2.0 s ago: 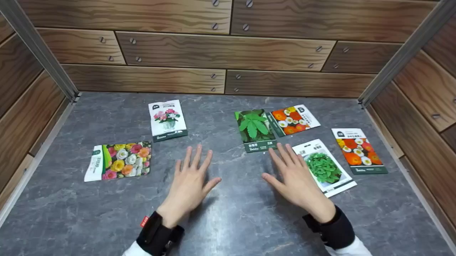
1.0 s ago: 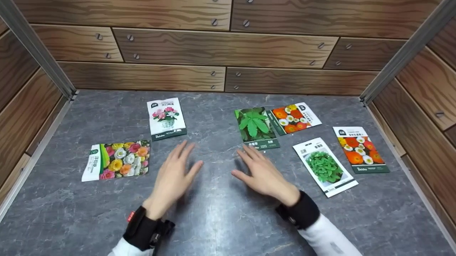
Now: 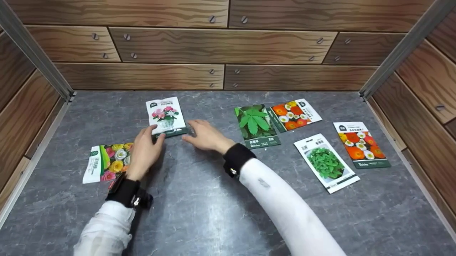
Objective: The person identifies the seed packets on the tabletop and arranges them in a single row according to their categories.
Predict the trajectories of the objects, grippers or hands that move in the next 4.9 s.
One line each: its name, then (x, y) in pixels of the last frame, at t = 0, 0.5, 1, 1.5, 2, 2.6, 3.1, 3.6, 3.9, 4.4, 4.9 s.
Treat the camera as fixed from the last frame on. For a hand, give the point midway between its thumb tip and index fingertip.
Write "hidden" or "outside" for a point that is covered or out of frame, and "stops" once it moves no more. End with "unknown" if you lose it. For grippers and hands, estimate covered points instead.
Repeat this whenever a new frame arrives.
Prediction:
white seed packet with pink flowers: (167, 117) (165, 118) (180, 118) (183, 136) (187, 152) (183, 165) (182, 179) (183, 181) (183, 181) (174, 181) (172, 182)
left hand: (169, 132) (168, 130) (177, 130) (173, 139) (178, 151) (176, 166) (178, 184) (186, 180) (186, 183) (178, 183) (175, 183)
right hand: (193, 132) (186, 130) (201, 127) (208, 149) (214, 148) (208, 159) (204, 179) (203, 184) (203, 186) (195, 186) (192, 186)

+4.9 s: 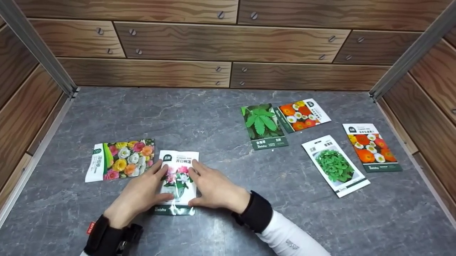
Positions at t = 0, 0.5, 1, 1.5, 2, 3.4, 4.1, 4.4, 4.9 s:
seed packet with multicolored flowers: (120, 160) (120, 160) (120, 160) (120, 160) (120, 159) (125, 133) (190, 127) (205, 132) (219, 151)
left hand: (180, 184) (178, 184) (177, 183) (146, 160) (110, 154) (101, 133) (164, 126) (180, 131) (210, 147)
right hand: (197, 187) (195, 189) (195, 188) (183, 175) (154, 157) (170, 129) (232, 131) (248, 131) (251, 137)

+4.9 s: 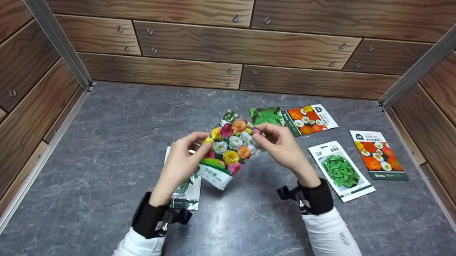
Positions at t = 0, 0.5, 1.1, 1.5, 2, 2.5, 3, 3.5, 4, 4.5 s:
seed packet with multicolored flowers: (227, 148) (228, 140) (231, 160) (229, 173) (226, 178) (226, 178) (221, 177) stops
left hand: (218, 144) (216, 141) (224, 163) (221, 178) (235, 174) (231, 180) (225, 181) (224, 182) (221, 182) (225, 170)
right hand: (259, 137) (257, 134) (253, 148) (248, 162) (243, 169) (239, 178) (235, 177) (233, 179) (232, 178) (242, 169)

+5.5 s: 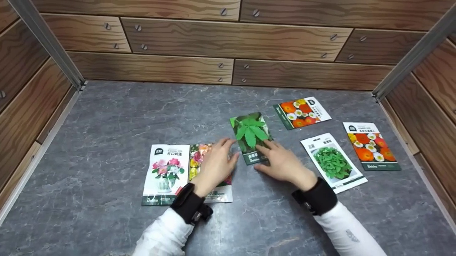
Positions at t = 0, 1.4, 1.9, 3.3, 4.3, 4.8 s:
dark green seed packet with mimosa leaf: (253, 137) (259, 143) (259, 149) (254, 170) stops
left hand: (245, 150) (246, 146) (246, 150) (256, 179) (253, 183) (252, 183)
right hand: (262, 155) (283, 150) (284, 147) (272, 171) unknown

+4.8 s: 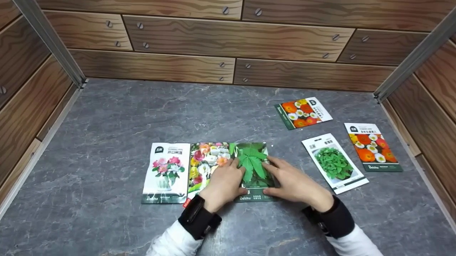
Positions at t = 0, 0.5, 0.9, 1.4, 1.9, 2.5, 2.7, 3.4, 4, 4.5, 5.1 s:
white seed packet with green mint: (334, 164) (334, 164) (334, 164) (334, 164) (331, 162) (313, 152) (301, 145) (294, 149) (301, 151) (300, 159) (295, 168)
left hand: (252, 183) (252, 182) (254, 177) (261, 166) (266, 163) (275, 152) (276, 143) (279, 147) (293, 162) (301, 183) (298, 190)
right hand: (268, 178) (268, 178) (272, 174) (314, 164) (338, 163) (329, 147) (321, 143) (316, 145) (321, 146) (319, 152) (312, 161)

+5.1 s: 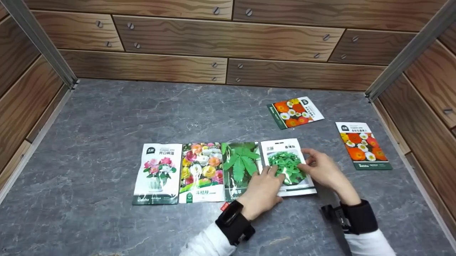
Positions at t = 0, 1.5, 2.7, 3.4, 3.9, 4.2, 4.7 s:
seed packet with orange poppies: (296, 113) (296, 113) (295, 112) (285, 113) (279, 111) (275, 107) (270, 129)
left hand: (289, 189) (284, 194) (286, 144) (280, 133) (270, 133) (266, 121) (255, 127)
right hand: (304, 161) (298, 165) (317, 125) (304, 119) (304, 114) (301, 110) (296, 120)

